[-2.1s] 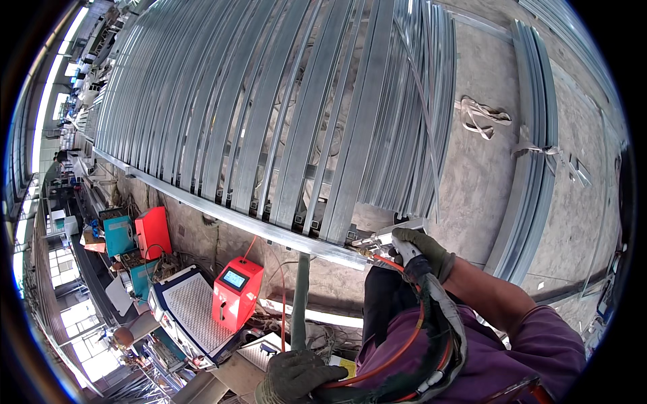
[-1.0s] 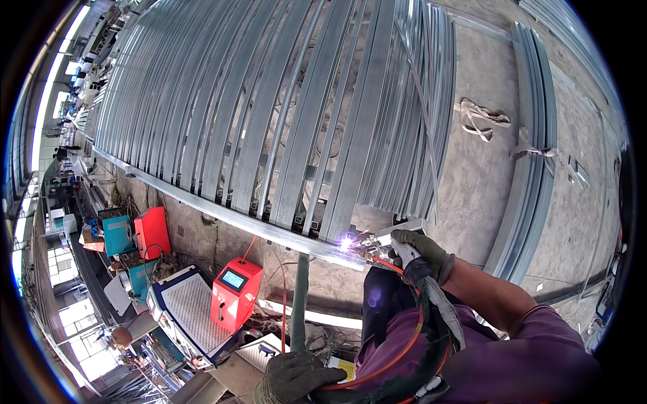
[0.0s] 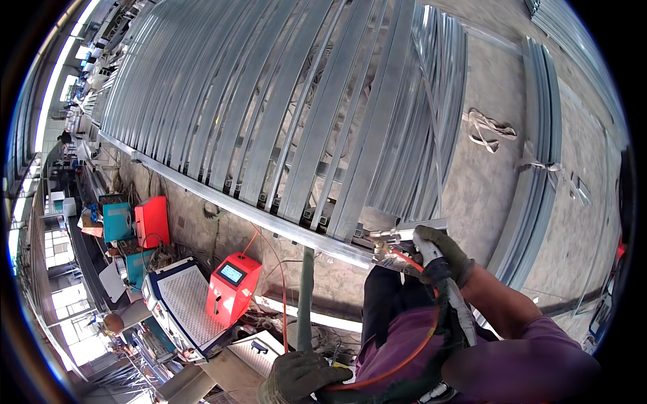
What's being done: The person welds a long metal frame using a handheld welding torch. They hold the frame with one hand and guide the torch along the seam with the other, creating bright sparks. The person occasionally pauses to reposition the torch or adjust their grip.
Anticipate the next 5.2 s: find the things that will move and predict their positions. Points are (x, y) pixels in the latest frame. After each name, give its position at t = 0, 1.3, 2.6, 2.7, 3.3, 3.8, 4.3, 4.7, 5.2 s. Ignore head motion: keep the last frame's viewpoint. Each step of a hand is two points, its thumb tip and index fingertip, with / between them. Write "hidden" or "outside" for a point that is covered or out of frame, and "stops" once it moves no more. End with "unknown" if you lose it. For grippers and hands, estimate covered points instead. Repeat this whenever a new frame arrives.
silver handheld welding torch: (414, 236) (437, 154) (364, 230) (364, 230) (361, 229) (360, 230) (361, 231) stops
left hand: outside/(345, 373) (313, 229)/(296, 210) (345, 191)/(329, 141) unknown
right hand: (419, 231)/(413, 245) (440, 175)/(431, 163) (360, 246)/(361, 234) (359, 246)/(361, 233) (356, 246)/(361, 236) (356, 247)/(360, 234) (358, 249)/(360, 233) (359, 250)/(362, 235) (361, 250)/(364, 239)

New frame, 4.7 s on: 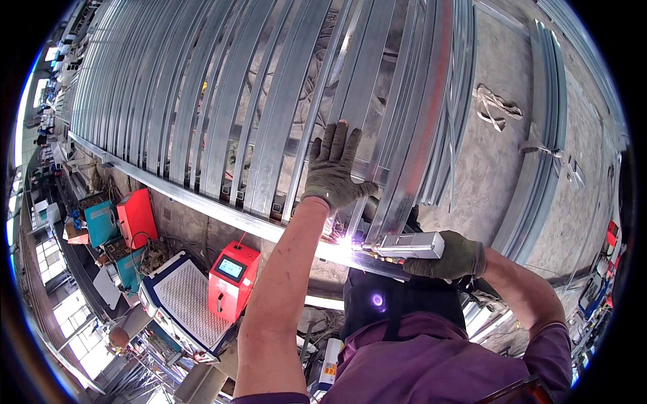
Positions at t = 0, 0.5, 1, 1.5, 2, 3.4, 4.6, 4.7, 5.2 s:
silver handheld welding torch: (406, 245) (409, 247) (421, 251) (401, 244) (395, 236) (365, 230) stops
right hand: (408, 272)/(403, 247) (410, 272)/(405, 251) (419, 278)/(413, 255) (397, 270)/(393, 249) (391, 260)/(385, 240) (363, 257)/(359, 235) (365, 257)/(365, 239) stops

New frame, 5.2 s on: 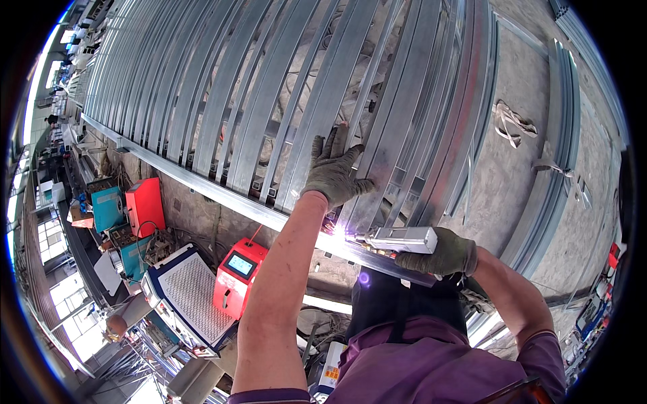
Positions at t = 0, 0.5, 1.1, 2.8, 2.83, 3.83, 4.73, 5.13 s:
silver handheld welding torch: (400, 239) (402, 240) (405, 240) (410, 241) (410, 241) (414, 243) (416, 243) (420, 247)
right hand: (398, 264)/(394, 245) (401, 264)/(398, 245) (402, 265)/(399, 245) (410, 265)/(403, 240) (410, 265)/(403, 240) (413, 266)/(407, 245) (416, 266)/(409, 243) (420, 271)/(415, 252)

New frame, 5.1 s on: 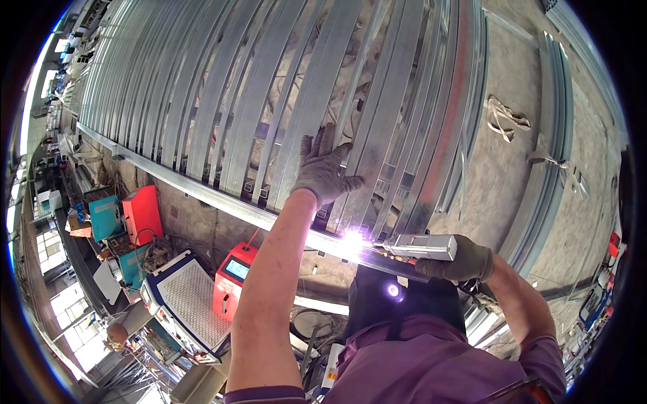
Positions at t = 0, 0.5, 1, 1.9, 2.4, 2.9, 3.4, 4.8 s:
silver handheld welding torch: (420, 246) (419, 247) (420, 249) (398, 235) (396, 235) (394, 237) (395, 238) (415, 242)
left hand: (363, 182)/(346, 142) (277, 157)/(251, 138) (259, 174)/(239, 168) stops
right hand: (421, 271)/(415, 252) (421, 272)/(416, 250) (420, 272)/(418, 252) (397, 259)/(390, 240) (395, 259)/(390, 242) (395, 263)/(390, 241) (396, 263)/(391, 242) (413, 269)/(410, 249)

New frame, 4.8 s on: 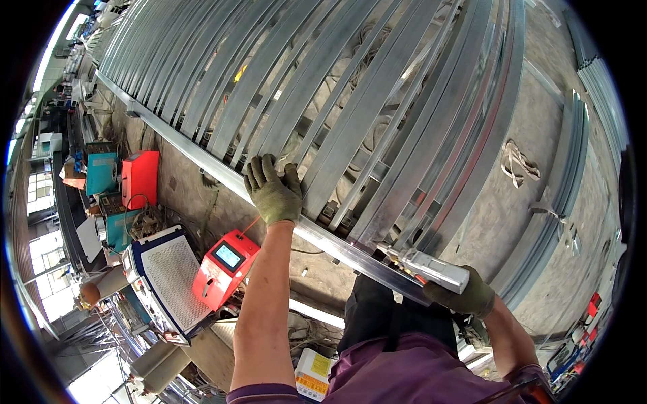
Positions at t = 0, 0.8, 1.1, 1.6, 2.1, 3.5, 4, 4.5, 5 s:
silver handheld welding torch: (432, 270) (418, 268) (413, 261) (430, 275) (429, 270) (408, 254) (406, 250) (396, 242) (395, 245)
left hand: (290, 166)/(269, 156) (361, 181)/(349, 122) (363, 177)/(350, 123) (399, 175)/(406, 139) (408, 170)/(411, 130) (286, 156)/(266, 138) (284, 153)/(261, 135) stops
right hand: (425, 295)/(425, 276) (410, 291)/(410, 273) (406, 284)/(405, 267) (420, 294)/(421, 273) (418, 299)/(418, 276) (402, 279)/(400, 258) (399, 277)/(396, 255) (393, 268)/(387, 248) (391, 271)/(387, 248)

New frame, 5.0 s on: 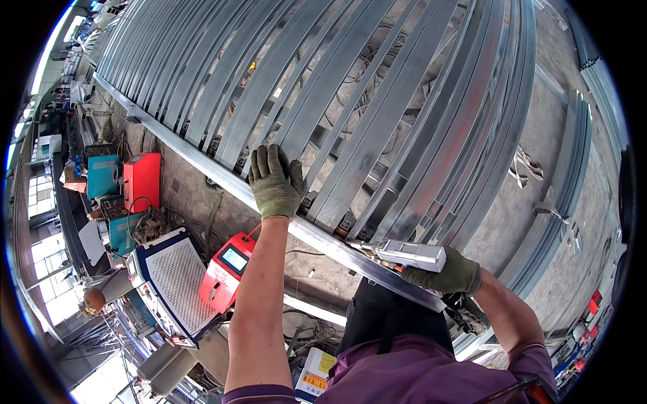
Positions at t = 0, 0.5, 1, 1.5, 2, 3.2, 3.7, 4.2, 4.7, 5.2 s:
silver handheld welding torch: (408, 255) (408, 257) (409, 257) (410, 258) (413, 264) (409, 273) (404, 261) (405, 256) (385, 239) (367, 228)
left hand: (296, 165)/(272, 146) (296, 164)/(273, 145) (295, 163)/(273, 145) (294, 163)/(272, 145) (293, 162)/(272, 145) (313, 168)/(307, 155) (346, 166)/(329, 167) stops
right hand: (406, 281)/(401, 257) (407, 282)/(402, 260) (407, 283)/(403, 261) (408, 283)/(405, 261) (410, 287)/(407, 266) (391, 296)/(399, 277) (391, 284)/(398, 265) (395, 282)/(400, 263) (381, 265)/(382, 246) (361, 251)/(358, 233)

